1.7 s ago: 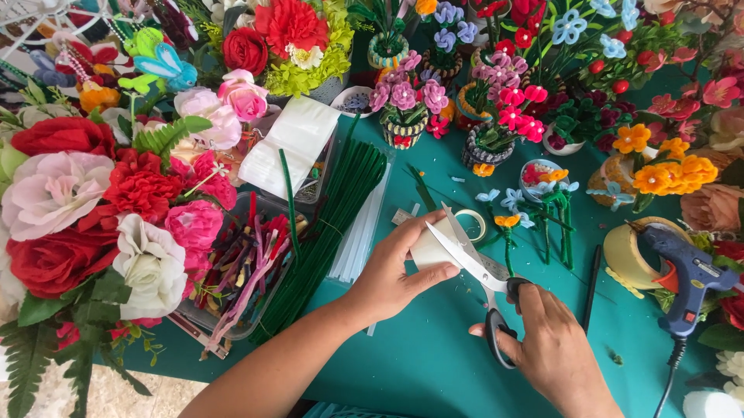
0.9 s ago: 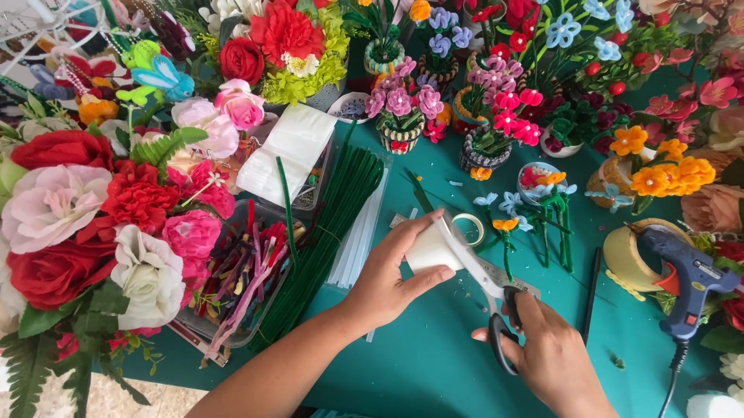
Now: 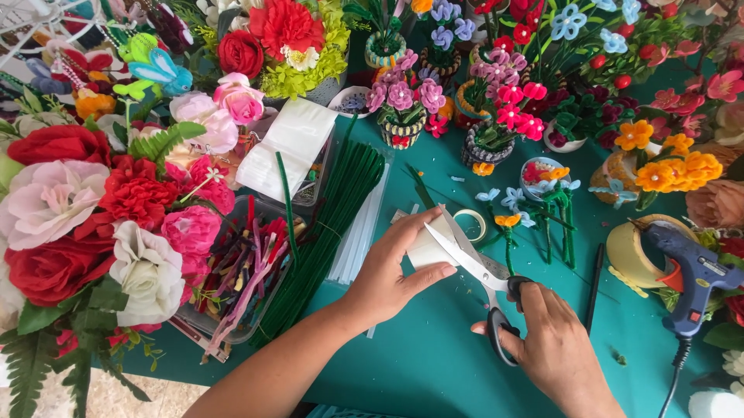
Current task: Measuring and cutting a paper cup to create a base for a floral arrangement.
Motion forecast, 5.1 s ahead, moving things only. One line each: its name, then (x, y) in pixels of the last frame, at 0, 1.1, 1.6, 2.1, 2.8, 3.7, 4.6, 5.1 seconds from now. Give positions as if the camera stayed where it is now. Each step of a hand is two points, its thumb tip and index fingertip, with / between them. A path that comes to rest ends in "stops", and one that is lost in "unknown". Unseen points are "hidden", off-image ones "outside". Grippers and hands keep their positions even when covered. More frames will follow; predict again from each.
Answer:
cut-down white paper cup: (432, 245) (432, 249) (420, 234) (410, 239) (435, 261) (431, 258) (439, 266) (439, 262)
black-handled scissors: (488, 282) (485, 290) (500, 298) (462, 307) (464, 316) stops
left hand: (448, 266)/(442, 211) (450, 271)/(445, 217) (413, 241)/(419, 195) (381, 213)/(409, 206) (429, 260)/(451, 233) (455, 281)/(456, 219) (463, 304)/(460, 227) (462, 300)/(454, 232)
right hand: (479, 328)/(514, 299) (474, 334)/(511, 311) (492, 331)/(523, 329) (469, 340)/(489, 313) (460, 271)/(451, 266) (459, 273)/(453, 272) (458, 280)/(455, 283) (456, 282)/(452, 282)

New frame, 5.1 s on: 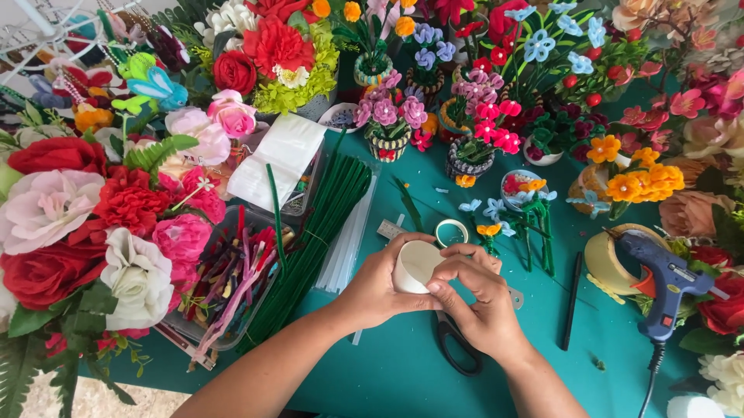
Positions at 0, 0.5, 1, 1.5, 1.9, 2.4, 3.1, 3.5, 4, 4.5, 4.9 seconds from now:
cut-down white paper cup: (418, 267) (420, 268) (417, 266) (415, 263) (417, 264) (418, 263) (420, 263) (416, 264) (390, 242) (385, 236) (413, 264)
left hand: (440, 303)/(434, 239) (444, 308)/(428, 251) (439, 299)/(428, 247) (438, 291)/(424, 243) (438, 296)/(425, 244) (441, 298)/(423, 241) (439, 300)/(418, 234) (438, 299)/(419, 240) (358, 220)/(382, 223) (349, 214)/(375, 221) (386, 229)/(409, 244)
right hand: (435, 286)/(432, 286) (469, 267)/(459, 272) (430, 293)/(425, 288) (423, 295)/(421, 284) (424, 297)/(426, 283) (474, 260)/(463, 255) (451, 264)/(452, 243) (440, 271)/(430, 272) (469, 257)/(467, 248) (443, 266)/(444, 264) (446, 265)/(443, 247)

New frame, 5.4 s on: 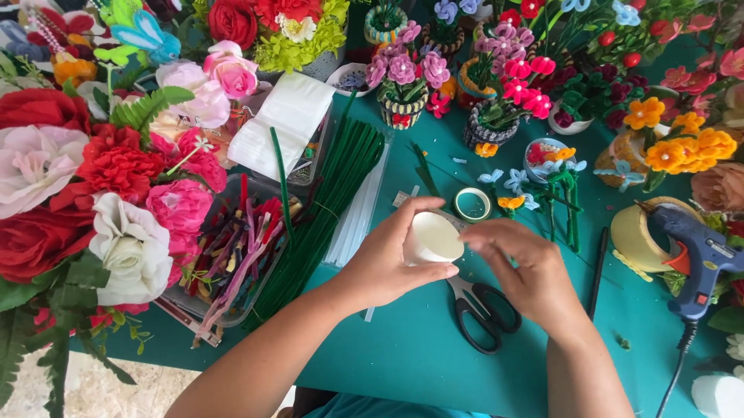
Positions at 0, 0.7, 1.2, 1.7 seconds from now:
cut-down white paper cup: (432, 239) (414, 271) stops
small white cup: (718, 396) (718, 396) outside (439, 279)
left hand: (453, 274)/(441, 204) (432, 318)/(447, 234) (417, 325)/(441, 223) (427, 323)/(389, 232)
right hand: (469, 243)/(462, 241) (692, 399)/(712, 389) outside (439, 314)/(443, 256)

